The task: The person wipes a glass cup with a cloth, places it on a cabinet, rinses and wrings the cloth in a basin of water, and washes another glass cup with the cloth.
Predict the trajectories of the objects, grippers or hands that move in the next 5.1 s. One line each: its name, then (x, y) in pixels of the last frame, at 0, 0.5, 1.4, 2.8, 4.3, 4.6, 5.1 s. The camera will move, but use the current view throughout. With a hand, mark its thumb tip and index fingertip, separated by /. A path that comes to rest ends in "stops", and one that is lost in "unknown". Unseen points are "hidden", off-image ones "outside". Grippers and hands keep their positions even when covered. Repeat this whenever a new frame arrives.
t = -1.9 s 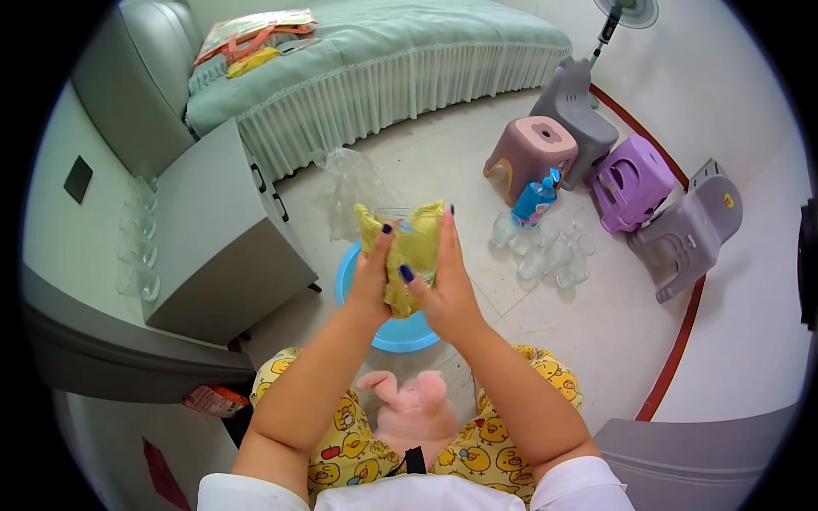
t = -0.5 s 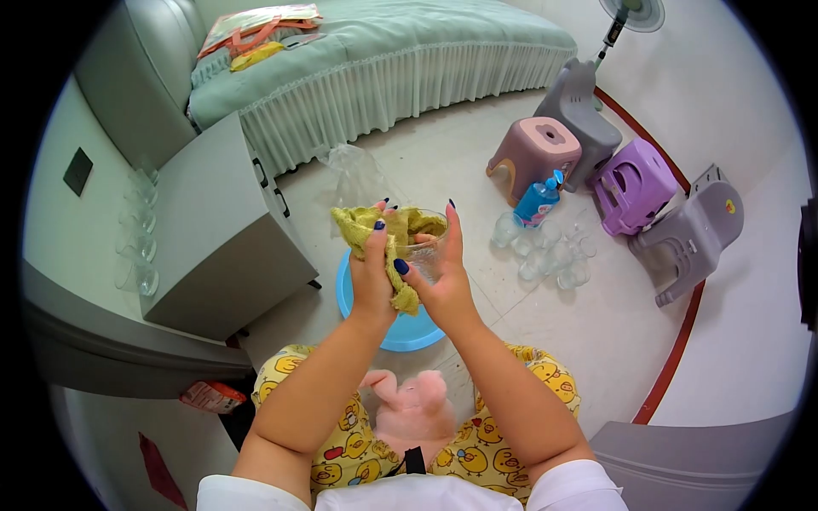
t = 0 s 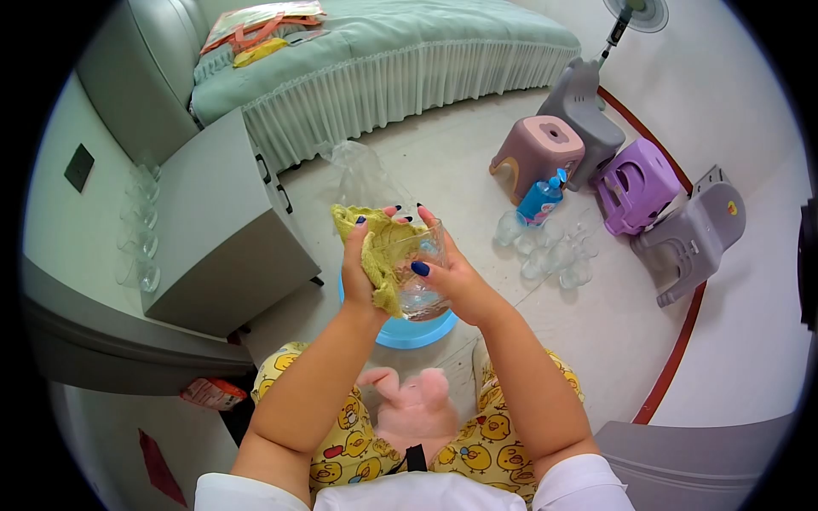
yellow-green cloth: (378, 250) (372, 255) (405, 264) (444, 299) (417, 280) (421, 285) (393, 284)
clear glass cup: (419, 268) (414, 269) (486, 226) (492, 238) (468, 253) (473, 254) (448, 229)
left hand: (360, 219)/(390, 210) (355, 222)/(373, 226) (395, 232)/(405, 236) (444, 295)/(447, 275) (424, 290)/(442, 257) (422, 295)/(443, 260) (377, 294)/(396, 260)
right hand: (416, 268)/(424, 214) (407, 273)/(419, 223) (523, 214)/(474, 218) (517, 231)/(501, 223) (438, 296)/(507, 217) (446, 294)/(514, 219) (433, 252)/(490, 200)

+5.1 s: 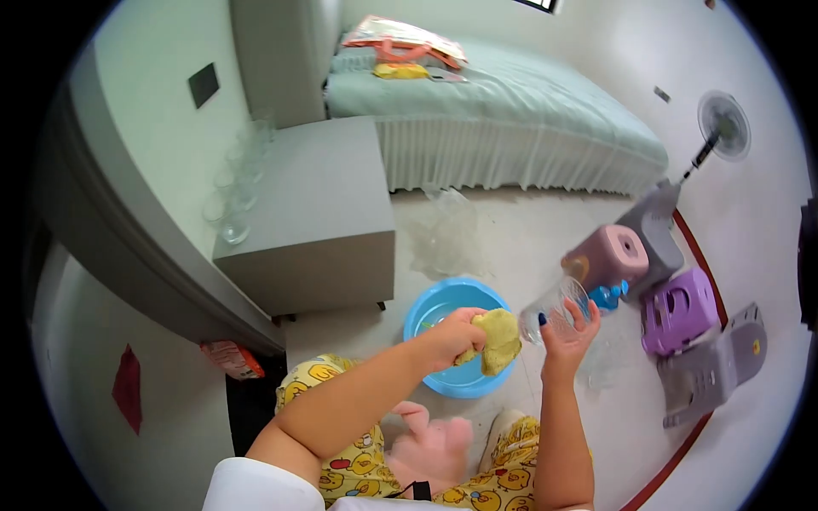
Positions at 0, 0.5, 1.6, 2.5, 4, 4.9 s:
yellow-green cloth: (496, 340) hidden (327, 322) (329, 301) (329, 305) (469, 311)
clear glass cup: (555, 312) (477, 289) (304, 195) (287, 128) (296, 120) (293, 121)
left hand: (482, 344)/(503, 322) (409, 310)/(425, 292) (365, 318)/(373, 308) (371, 300)/(372, 294) (364, 310)/(367, 306) (454, 313)/(472, 298)
right hand: (540, 326)/(590, 300) (479, 306)/(533, 265) (307, 212)/(337, 160) (280, 137)/(306, 114) (299, 141)/(312, 129) (467, 351)/(472, 307)

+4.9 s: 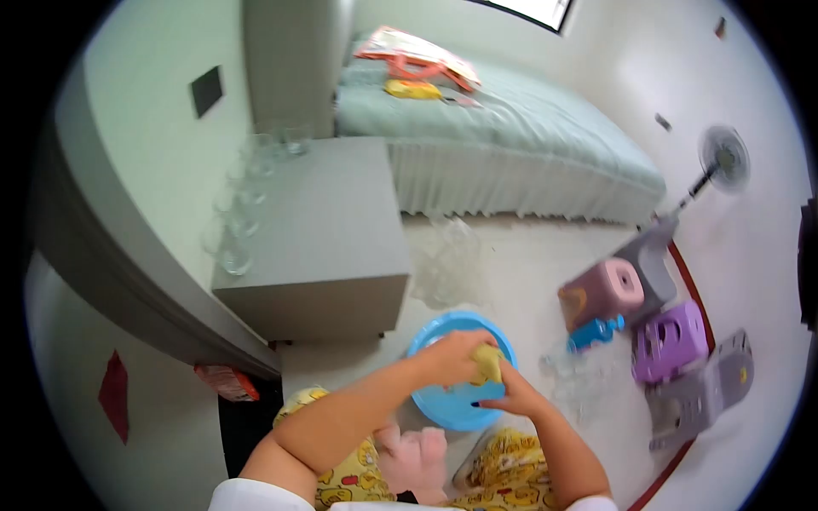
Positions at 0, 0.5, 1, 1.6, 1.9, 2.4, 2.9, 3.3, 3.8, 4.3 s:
yellow-green cloth: (487, 363) (510, 368) (501, 374) (495, 350) (528, 380) (503, 358) (511, 381) (505, 358) (494, 401) (489, 374)
left hand: (472, 365)/(490, 350) (486, 353)/(488, 329) (475, 360)/(470, 328) (450, 337)/(434, 315) (513, 373)/(508, 322) (498, 349)/(506, 331) (516, 366)/(524, 344) (488, 367)/(500, 337) (499, 391)/(515, 416) (488, 395)/(493, 376)
right hand: (479, 396)/(485, 355) (533, 365)/(522, 366) (522, 385)/(515, 380) (544, 366)/(541, 353) (541, 369)/(541, 349) (515, 374)/(523, 342) (506, 395)/(488, 362) (498, 373)/(503, 358) (501, 384)/(499, 372) (501, 370)/(500, 366)

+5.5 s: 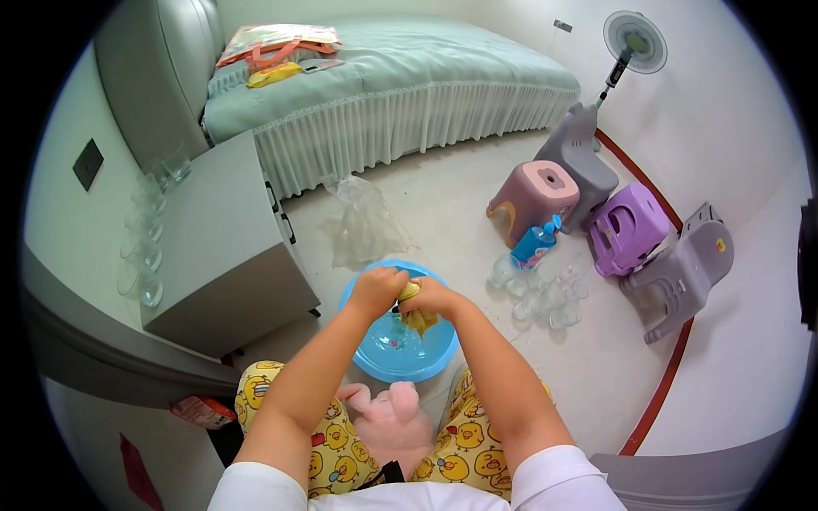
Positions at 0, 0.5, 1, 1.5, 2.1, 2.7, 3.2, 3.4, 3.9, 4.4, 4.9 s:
yellow-green cloth: (414, 307) (395, 299) (388, 294) (376, 327) (383, 334) (394, 319) (401, 309) (392, 306) (384, 296) (373, 308) (378, 305)
left hand: (397, 287)/(399, 283) (380, 284)/(383, 278) (371, 288)/(372, 282) (378, 280)/(417, 338) (400, 339)/(406, 335) (395, 312)/(392, 310) (393, 312)/(392, 306) (387, 310)/(384, 306) (366, 297)/(352, 275) (351, 296)/(345, 276) (343, 289)/(355, 287)
right hand: (400, 311)/(399, 300) (384, 319)/(378, 299) (392, 299)/(395, 291) (388, 301)/(389, 299) (393, 305)/(397, 305) (406, 323)/(406, 321) (402, 324)/(403, 320) (401, 316)/(401, 308) (396, 313)/(403, 292) (375, 301)/(379, 299) (383, 315)/(377, 289)

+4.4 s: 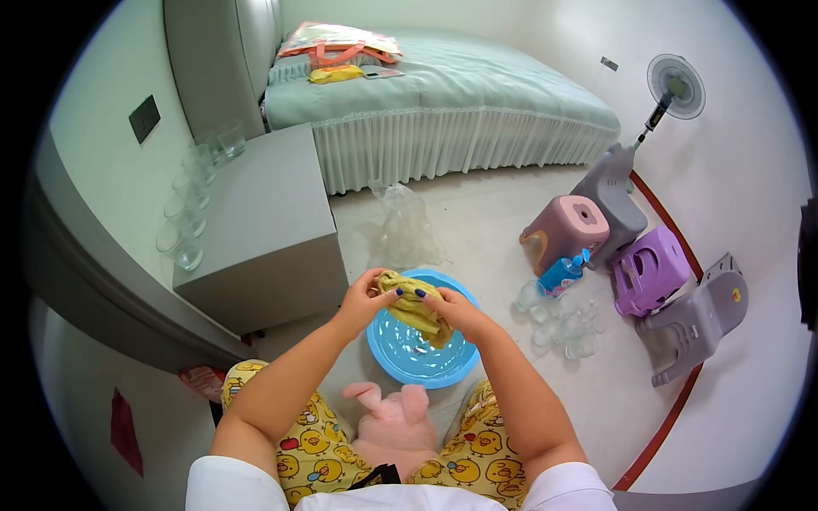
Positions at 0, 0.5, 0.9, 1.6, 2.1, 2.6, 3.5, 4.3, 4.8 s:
yellow-green cloth: (415, 307) (420, 305) (418, 307) (425, 311) (402, 311) (411, 296) (419, 298) (410, 322) (392, 328)
left hand: (397, 292)/(392, 273) (390, 284)/(400, 285) (386, 280)/(410, 283) (419, 333)/(427, 312) (400, 289)/(411, 283) (394, 291)/(396, 284) (376, 277)/(364, 270) (398, 344)/(398, 311) (383, 323)/(387, 307)
right hand: (419, 300)/(420, 300) (425, 313)/(422, 289) (430, 308)/(423, 286) (449, 288)/(455, 266) (427, 297)/(421, 318) (433, 294)/(419, 287) (457, 280)/(456, 271) (421, 319)/(414, 305) (410, 302)/(406, 290)

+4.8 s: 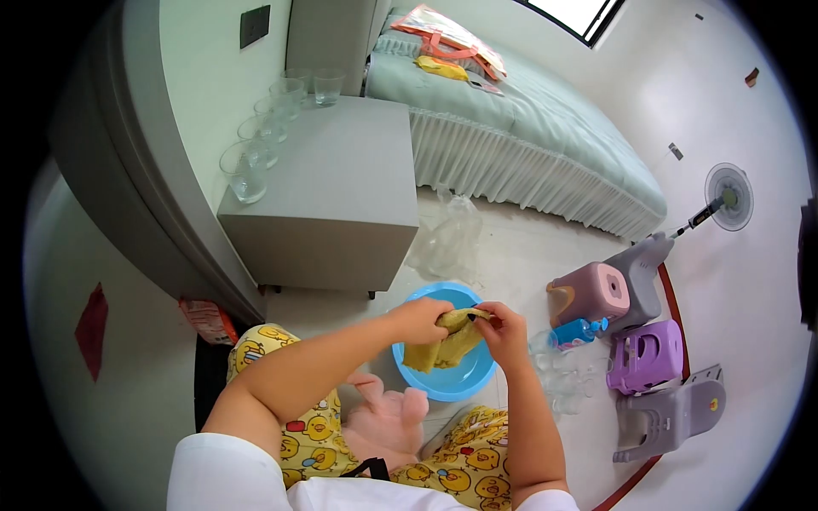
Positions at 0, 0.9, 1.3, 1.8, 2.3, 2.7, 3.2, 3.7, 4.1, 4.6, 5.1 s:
yellow-green cloth: (445, 339) (355, 191) (363, 195) (363, 195) (363, 195) (363, 195) (363, 195) hidden hidden hidden hidden
clear glass cup: (537, 388) (537, 388) (537, 388) (537, 388) (539, 386) (534, 390) (487, 357) (437, 364) stops
left hand: (446, 333)/(451, 318) (410, 226)/(407, 201) (477, 291)/(480, 276) (472, 311)/(474, 301) (452, 313)/(455, 302) (446, 315)/(450, 303) (419, 329)/(425, 323) (416, 339)/(422, 336) stops
right hand: (478, 322)/(477, 310) (535, 339)/(541, 335) (570, 383)/(567, 387) (536, 394)/(550, 390) (533, 390)/(535, 393) (531, 399)/(531, 400) (494, 370)/(497, 371) (431, 361)/(442, 363) (429, 363)/(441, 356) (427, 366)/(443, 357) (428, 371)/(442, 360)

